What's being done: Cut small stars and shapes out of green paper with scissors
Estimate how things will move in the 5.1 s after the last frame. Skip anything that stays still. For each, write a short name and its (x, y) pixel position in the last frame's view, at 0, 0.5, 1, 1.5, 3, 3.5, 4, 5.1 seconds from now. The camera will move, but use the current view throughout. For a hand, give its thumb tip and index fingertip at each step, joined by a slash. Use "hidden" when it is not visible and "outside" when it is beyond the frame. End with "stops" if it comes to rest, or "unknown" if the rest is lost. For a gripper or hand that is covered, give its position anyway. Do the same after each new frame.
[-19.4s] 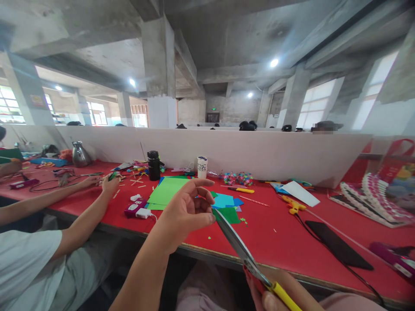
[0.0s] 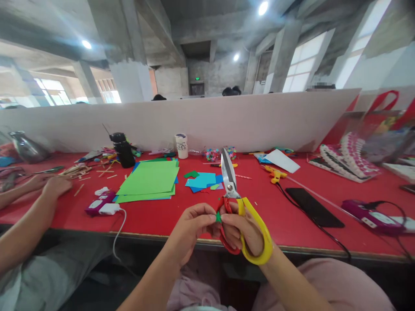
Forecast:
scissors with yellow and red handles: (235, 200) (246, 185) (245, 187) (249, 187) (254, 189) (252, 190) (245, 191) (245, 219)
dark green paper piece: hidden hidden hidden hidden hidden hidden (227, 211) (207, 231)
tiny green paper cutout: (219, 218) (217, 203) (221, 199) (226, 200) (228, 201) (228, 201) (228, 201) hidden
left hand: (217, 218)/(216, 220) (214, 203)/(214, 206) (218, 201)/(220, 199) (225, 203)/(228, 201) unknown
right hand: (220, 213)/(227, 225) (237, 189)/(245, 198) (234, 190)/(246, 198) (241, 191)/(251, 199) (245, 193)/(242, 191) (243, 195)/(241, 194) (237, 197)/(238, 209) (214, 230)/(223, 241)

